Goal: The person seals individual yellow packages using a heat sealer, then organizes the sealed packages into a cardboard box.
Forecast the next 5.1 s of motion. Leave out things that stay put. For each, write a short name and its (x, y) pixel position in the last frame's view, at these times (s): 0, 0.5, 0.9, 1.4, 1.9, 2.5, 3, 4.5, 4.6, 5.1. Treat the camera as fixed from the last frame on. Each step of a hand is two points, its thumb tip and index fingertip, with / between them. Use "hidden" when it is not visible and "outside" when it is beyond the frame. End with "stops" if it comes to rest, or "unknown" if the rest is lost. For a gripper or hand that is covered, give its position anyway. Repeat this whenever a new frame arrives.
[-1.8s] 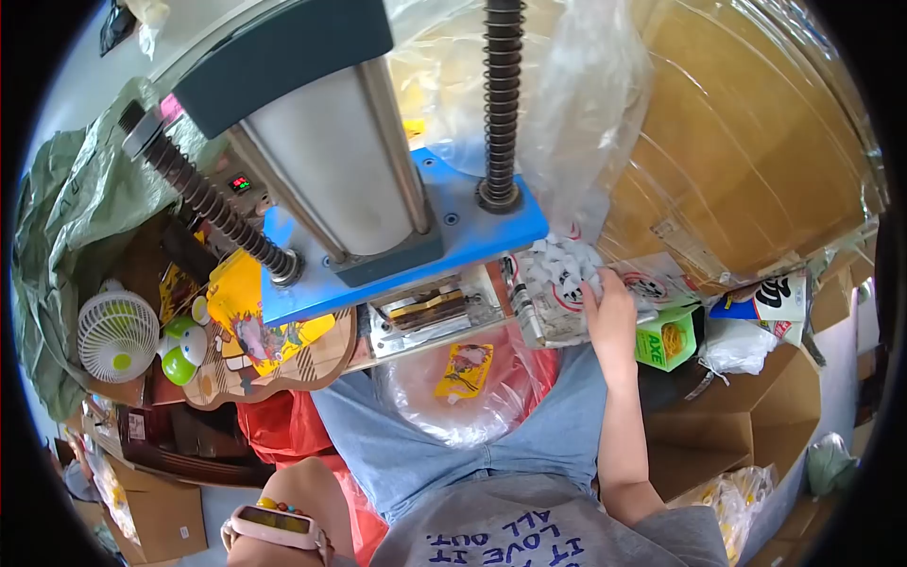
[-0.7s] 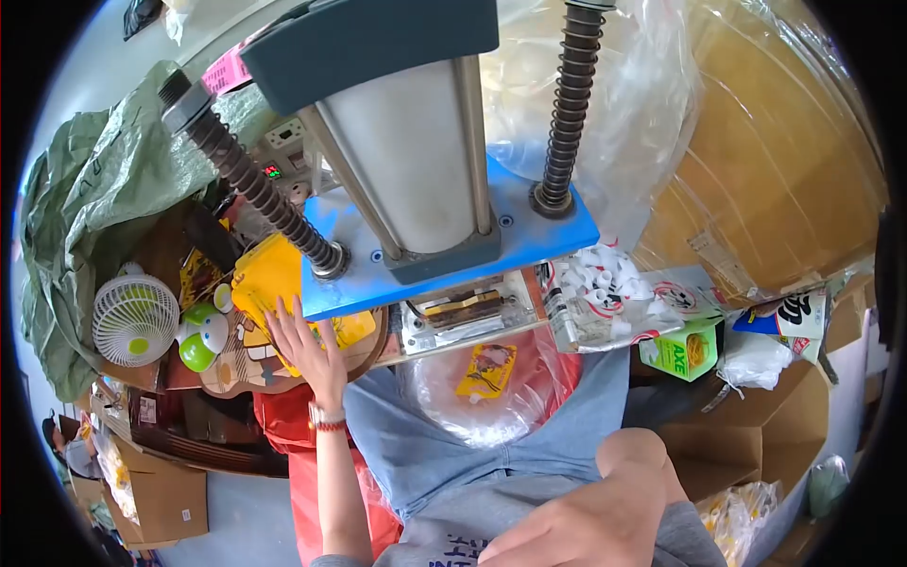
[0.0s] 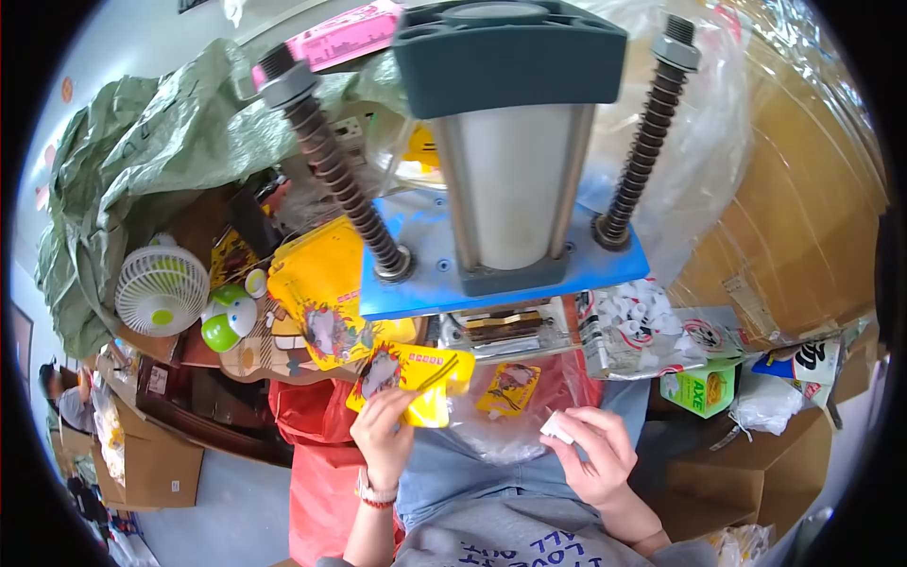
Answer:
yellow printed pouch: (411, 383) (511, 401) (513, 378) (513, 378) (513, 378) hidden hidden hidden hidden hidden
yellow printed pouch: hidden (337, 311) (337, 311) (417, 397) (522, 409) (513, 375) (513, 374) hidden hidden hidden
yellow printed pouch: hidden hidden hidden hidden hidden (334, 306) (394, 359) (521, 377) (521, 377) hidden
yellow printed pouch: hidden hidden hidden hidden hidden hidden hidden (406, 367) (431, 391) (526, 405)
white plastic spout: (558, 427) (508, 342) hidden hidden hidden hidden hidden hidden hidden hidden
white plastic spout: hidden hidden hidden (530, 422) (554, 402) hidden hidden hidden hidden hidden
white plastic spout: hidden hidden hidden hidden hidden hidden hidden (602, 409) (553, 417) (516, 341)
left hand: (402, 416)/(413, 394) (493, 394)/(499, 392) (458, 344)/(432, 318) (407, 423)/(424, 402) (520, 420)/(522, 408) (496, 347)/(501, 342) (389, 389)/(394, 374) (393, 402)/(403, 376) (408, 420)/(422, 393) (498, 389)/(501, 394)
right hand: (546, 439)/(556, 420) (573, 391)/(598, 340) (625, 376)/(621, 361) (526, 442)/(532, 419) (551, 416)/(556, 385) (614, 347)/(618, 340) (597, 403)/(607, 379) (580, 433)/(606, 406) (541, 441)/(561, 424) (578, 390)/(602, 346)

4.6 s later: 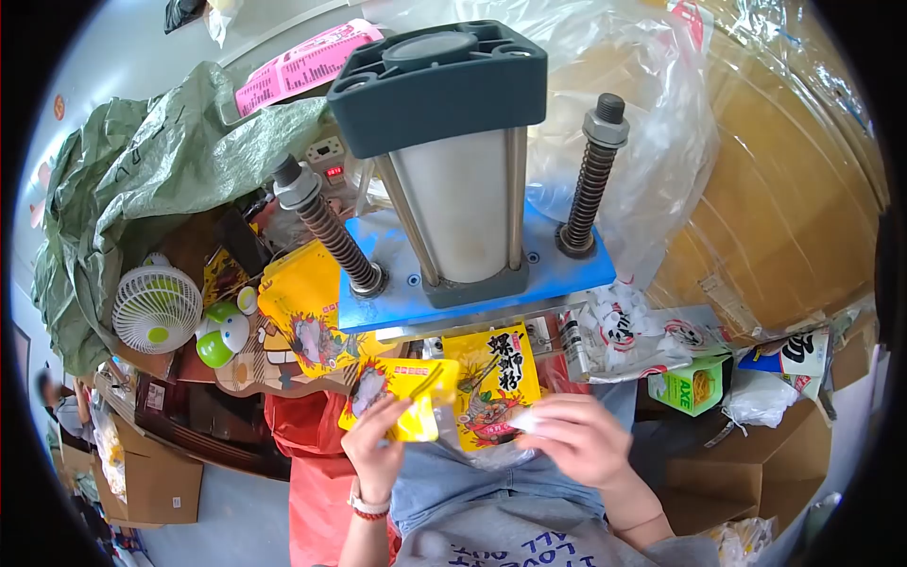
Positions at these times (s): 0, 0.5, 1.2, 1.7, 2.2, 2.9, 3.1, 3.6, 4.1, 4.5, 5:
yellow printed pouch: (401, 397) (496, 410) (496, 380) (496, 380) hidden hidden hidden hidden hidden hidden hidden
yellow printed pouch: hidden (324, 323) (375, 366) (466, 471) (488, 387) (486, 373) (486, 373) hidden hidden hidden hidden
yellow printed pouch: hidden hidden hidden hidden (319, 321) (409, 405) (431, 447) (484, 382) (485, 376) (485, 376) hidden
yellow printed pouch: hidden hidden hidden hidden hidden hidden hidden (321, 322) (365, 365) (432, 430) (488, 382)
white plastic spout: (524, 421) (495, 349) hidden hidden hidden hidden hidden hidden hidden hidden hidden
white plastic spout: hidden hidden (584, 393) hidden hidden hidden (481, 344) hidden hidden hidden hidden
white plastic spout: hidden hidden hidden hidden hidden (503, 420) (481, 460) hidden hidden hidden hidden
white plastic spout: hidden hidden hidden hidden hidden hidden hidden hidden (609, 373) (465, 458) hidden
left hand: (392, 428)/(404, 402) (479, 396)/(483, 400) (384, 398)/(381, 375) (457, 471)/(462, 454) (470, 361)/(476, 354) (403, 440)/(418, 424) (428, 469)/(444, 459) (465, 355)/(472, 350) (398, 396)/(380, 362) (415, 455)/(431, 440) (470, 360)/(477, 357)
right hand: (515, 445)/(531, 427) (552, 395)/(572, 351) (572, 413)/(583, 386) (507, 495)/(489, 467) (582, 342)/(585, 326) (498, 443)/(500, 413) (493, 482)/(479, 451) (607, 335)/(618, 317) (597, 391)/(608, 360) (492, 477)/(469, 466) (602, 340)/(607, 319)

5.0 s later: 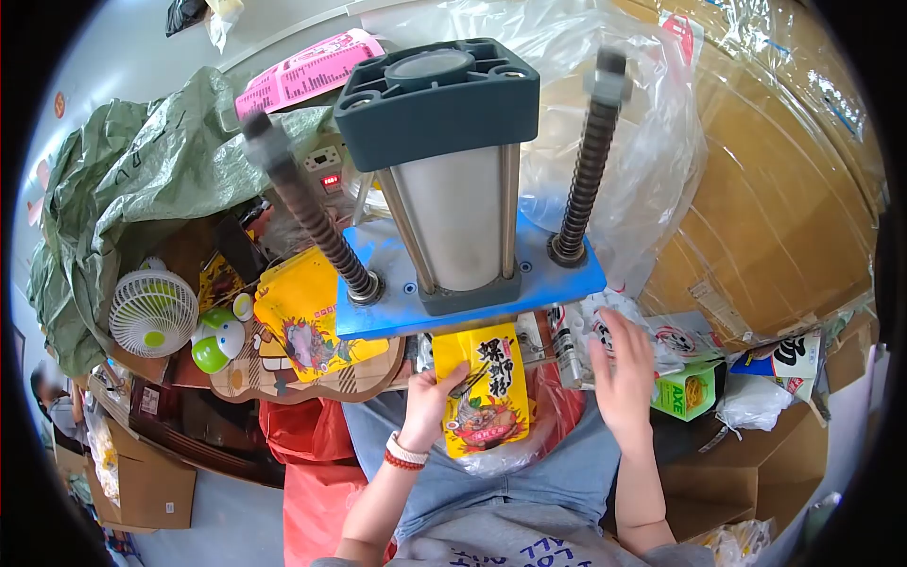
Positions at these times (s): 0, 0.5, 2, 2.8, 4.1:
yellow printed pouch: (317, 329) (363, 371) (481, 393) hidden hidden
yellow printed pouch: hidden hidden (368, 379) (485, 391) hidden
yellow printed pouch: hidden hidden hidden (313, 327) (485, 403)
left hand: (464, 367)/(471, 364) (380, 398)/(372, 370) (373, 406)/(381, 388) (468, 366)/(473, 362) (471, 378)/(479, 373)
right hand: (593, 346)/(598, 326) (577, 407)/(597, 379) (556, 430)/(573, 396) (616, 342)/(625, 326) (609, 346)/(614, 320)

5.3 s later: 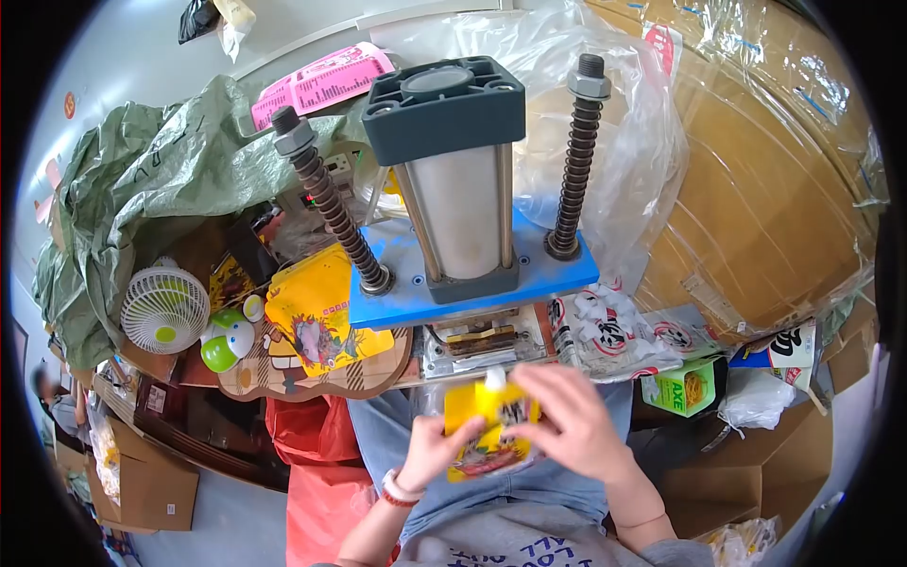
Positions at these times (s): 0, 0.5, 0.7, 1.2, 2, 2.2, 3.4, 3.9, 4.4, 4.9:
yellow printed pouch: (486, 428) (484, 378) (484, 378) (484, 378) hidden hidden hidden hidden hidden hidden
yellow printed pouch: hidden (323, 321) (347, 347) (424, 425) (485, 388) (484, 386) hidden hidden hidden hidden
yellow printed pouch: hidden hidden hidden hidden (324, 319) (324, 319) (484, 381) (484, 379) hidden hidden
yellow printed pouch: hidden hidden hidden hidden hidden hidden (325, 320) (381, 378) (474, 426) (485, 385)
white plastic spout: (495, 378) (489, 365) (487, 359) (482, 346) hidden hidden hidden hidden hidden hidden
white plastic spout: hidden hidden (595, 366) (480, 451) hidden hidden hidden hidden hidden hidden
white plastic spout: hidden hidden hidden hidden hidden hidden hidden (559, 379) (497, 422) hidden
left hand: (478, 427)/(474, 425) (430, 353)/(421, 348) (399, 391)/(375, 351) (418, 463)/(434, 454) (462, 359)/(468, 356) (384, 338)/(365, 321) (475, 359)/(479, 354) (381, 404)/(383, 389) (477, 448)/(476, 436) (471, 372)/(476, 370)
right hand: (509, 429)/(520, 383) (583, 367)/(586, 360) (584, 386)/(588, 362) (501, 468)/(482, 459) (586, 345)/(584, 324) (579, 338)/(578, 318) (588, 328)/(582, 307) (559, 394)/(561, 365) (504, 447)/(496, 403) (578, 324)/(576, 307)

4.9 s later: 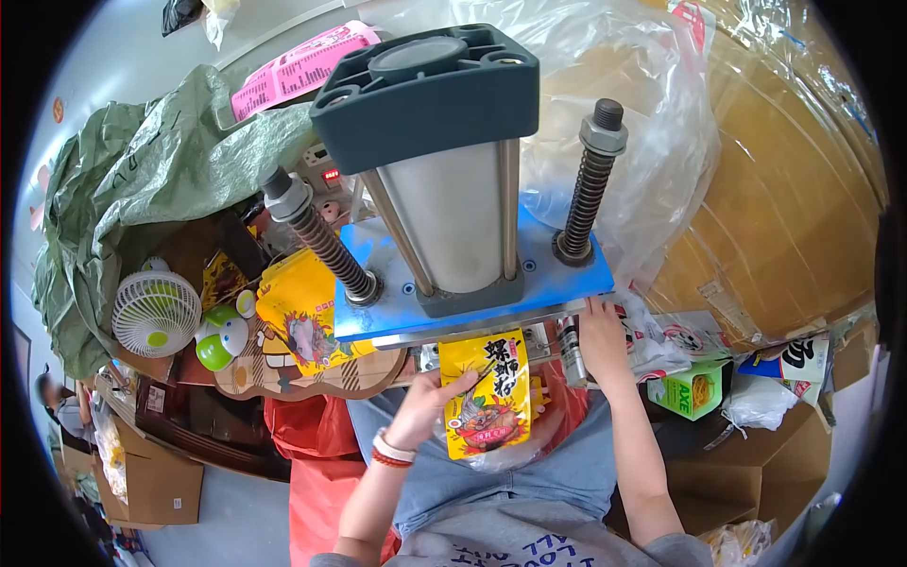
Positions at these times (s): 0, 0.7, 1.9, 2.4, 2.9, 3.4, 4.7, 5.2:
yellow printed pouch: (485, 394) (483, 373) hidden hidden hidden hidden hidden hidden
yellow printed pouch: (315, 323) (420, 419) (485, 389) (487, 393) hidden hidden hidden hidden
yellow printed pouch: hidden hidden (309, 316) (369, 372) (444, 475) (488, 392) (518, 429) hidden
yellow printed pouch: hidden hidden hidden hidden hidden (313, 321) (409, 416) (492, 419)
white plastic spout: hidden (471, 449) hidden hidden (497, 396) hidden hidden hidden
white plastic spout: hidden hidden hidden (604, 366) (472, 479) hidden hidden hidden
white plastic spout: hidden hidden hidden hidden hidden hidden (588, 438) (488, 356)
left hand: (470, 377)/(476, 373) (413, 453)/(432, 436) (471, 355)/(477, 356) (391, 398)/(379, 373) (445, 478)/(452, 466) (469, 365)/(477, 363) (399, 434)/(411, 415) (479, 408)/(482, 409)
right hand: (584, 323)/(582, 305) (489, 455)/(478, 446) (583, 329)/(583, 316) (589, 372)/(603, 348) (489, 501)/(476, 468) (621, 328)/(644, 326) (575, 449)/(592, 426) (544, 413)/(558, 363)

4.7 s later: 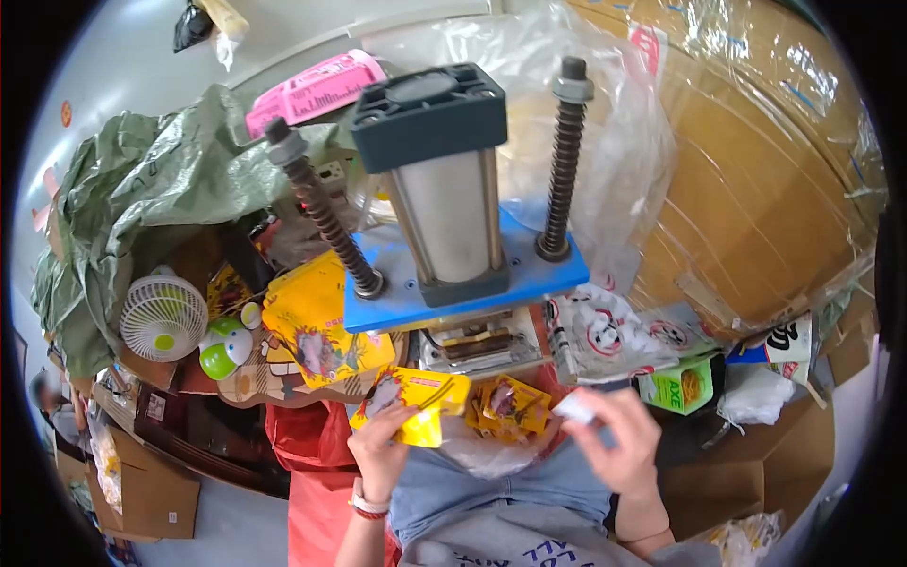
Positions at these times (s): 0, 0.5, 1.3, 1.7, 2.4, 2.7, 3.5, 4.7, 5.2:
yellow printed pouch: (411, 401) (488, 406) (487, 381) (487, 381) hidden hidden hidden hidden hidden
yellow printed pouch: hidden (331, 328) (380, 377) (461, 440) (484, 386) (484, 386) hidden hidden hidden
yellow printed pouch: hidden hidden hidden (338, 338) (338, 346) (365, 376) (432, 417) (483, 389) (483, 389)
yellow printed pouch: hidden hidden hidden hidden hidden hidden (325, 331) (325, 331) (350, 353)
white plastic spout: (574, 408) (482, 353) (484, 358) (485, 362) hidden hidden hidden hidden hidden
white plastic spout: hidden hidden (557, 399) (490, 450) hidden hidden hidden hidden hidden
white plastic spout: hidden hidden hidden hidden (583, 344) (550, 416) (474, 444) hidden (495, 385)
left hand: (400, 429)/(412, 408) (475, 404)/(479, 406) (379, 411)/(379, 393) (454, 458)/(460, 441) (413, 366)/(391, 344) (374, 403)/(374, 391) (431, 442)/(438, 427) (354, 318)/(324, 286) (391, 392)/(375, 363)
right hand: (565, 424)/(579, 401) (535, 397)/(545, 350) (542, 413)/(556, 387) (491, 476)/(481, 435) (583, 348)/(588, 328) (548, 420)/(557, 397) (488, 456)/(475, 445) (596, 323)/(615, 297) (591, 364)/(594, 343)

